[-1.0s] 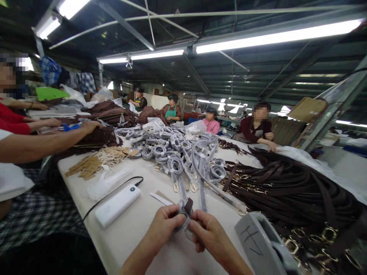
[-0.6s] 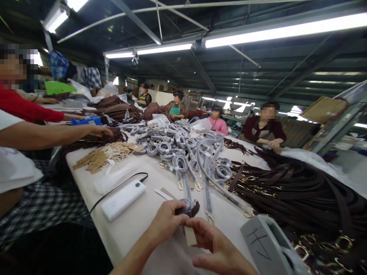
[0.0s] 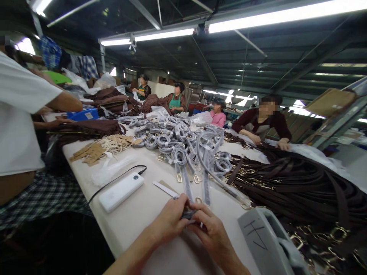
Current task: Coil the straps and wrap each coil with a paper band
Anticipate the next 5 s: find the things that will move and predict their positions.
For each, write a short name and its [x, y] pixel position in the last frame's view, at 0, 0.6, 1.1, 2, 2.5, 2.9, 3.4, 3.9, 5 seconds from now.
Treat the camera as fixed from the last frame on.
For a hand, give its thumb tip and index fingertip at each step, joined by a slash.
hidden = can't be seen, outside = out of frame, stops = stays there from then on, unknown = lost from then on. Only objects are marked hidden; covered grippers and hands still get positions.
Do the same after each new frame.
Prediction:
brown strap in clear plastic sleeve: [188, 215] [183, 207] [185, 210] [188, 209] [188, 208] [188, 208] [189, 206] [188, 206] [186, 229]
white and tan paper band: [188, 223] [188, 219] [189, 221] [192, 224] [192, 223] [192, 218] [190, 219] [189, 219] [194, 228]
left hand: [187, 221]/[189, 212] [186, 226]/[190, 219] [184, 227]/[193, 217] [191, 228]/[194, 221] [189, 226]/[191, 226] [192, 224]/[191, 225] [188, 221]/[190, 226] [184, 218]/[188, 227] [195, 235]/[194, 239]
right hand: [190, 224]/[189, 228] [189, 223]/[193, 227] [190, 221]/[188, 225] [194, 217]/[192, 222] [194, 218]/[193, 221] [193, 215]/[195, 220] [194, 220]/[191, 226] [195, 222]/[194, 232] [203, 241]/[191, 240]

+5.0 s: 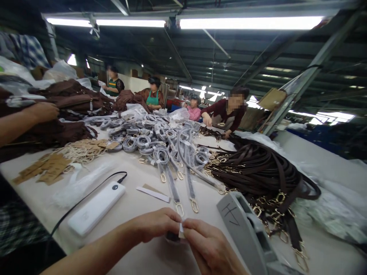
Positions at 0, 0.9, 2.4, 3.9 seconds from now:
brown strap in clear plastic sleeve: [174, 233] [194, 206] [213, 213] [219, 229]
white and tan paper band: [181, 230] [186, 209] [212, 219] [216, 236]
left hand: [182, 237]/[182, 240] [191, 219]/[193, 218] [215, 225]/[215, 228] [217, 233]/[216, 248]
right hand: [190, 240]/[179, 243] [279, 231]/[265, 224] outside [219, 248]/[219, 233]

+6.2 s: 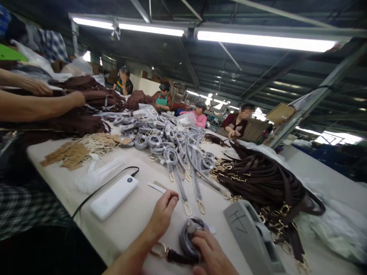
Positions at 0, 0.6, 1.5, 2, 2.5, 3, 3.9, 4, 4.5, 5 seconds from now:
brown strap in clear plastic sleeve: [192, 236] [190, 242] [189, 244] [185, 122] hidden hidden hidden hidden hidden hidden
brown strap in clear plastic sleeve: [201, 173] [201, 173] [201, 173] [201, 173] [201, 173] [201, 173] [201, 173] [201, 173] [204, 175] [210, 218]
white paper strip: [157, 188] [157, 188] [157, 188] [157, 188] [157, 188] [176, 204] [151, 197] stops
tan paper strip: [161, 185] [161, 185] [161, 185] [161, 185] [161, 185] [161, 193] [160, 211] stops
white paper strip: [212, 230] [212, 230] [212, 230] [212, 230] [212, 230] [198, 247] hidden hidden hidden [198, 245]
left hand: [177, 197]/[177, 199] [168, 190]/[169, 192] [167, 191]/[167, 192] [152, 186]/[151, 185] [163, 192]/[166, 186] [170, 205]/[173, 207] [189, 210]/[192, 196] [188, 210]/[191, 197] [184, 191]/[194, 174] [208, 201]/[214, 200]
right hand: [195, 272]/[193, 241] outside/[180, 222] outside/[177, 227] [186, 137]/[188, 130] [200, 240]/[196, 236] [211, 260]/[206, 255] [203, 186]/[203, 183] [208, 181]/[207, 176] [199, 180]/[199, 186] [228, 253]/[216, 261]

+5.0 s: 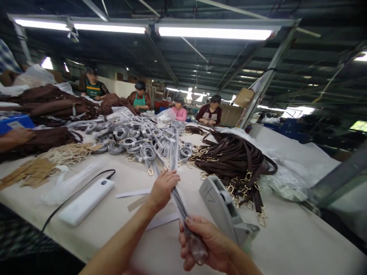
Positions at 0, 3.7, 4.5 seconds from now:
brown strap in clear plastic sleeve: [177, 197] [201, 144] [215, 114]
left hand: [176, 184]/[182, 182] [174, 158]/[179, 162] [184, 156]/[185, 157]

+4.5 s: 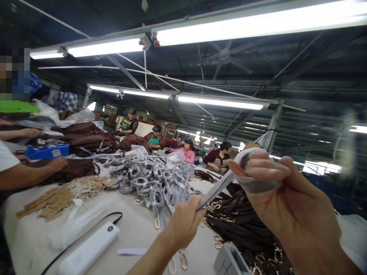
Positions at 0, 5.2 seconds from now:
brown strap in clear plastic sleeve: [229, 177] outside
left hand: [202, 211]/[202, 211] outside
right hand: [275, 157]/[263, 158] outside

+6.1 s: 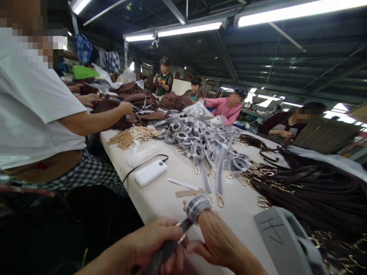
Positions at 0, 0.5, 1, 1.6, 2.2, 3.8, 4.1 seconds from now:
brown strap in clear plastic sleeve: [196, 210] [188, 246] [210, 234] [210, 208] [207, 217] [187, 207] [181, 199]
left hand: [187, 234]/[189, 251] [170, 226]/[174, 228] [197, 216]/[201, 230] [200, 217]/[206, 207] [206, 218]/[206, 220] unknown
right hand: [184, 242]/[184, 216] [194, 257]/[202, 274] [229, 223]/[209, 250] [223, 211]/[205, 218] [215, 236]/[198, 242] [186, 225]/[186, 225] [180, 216]/[174, 213]

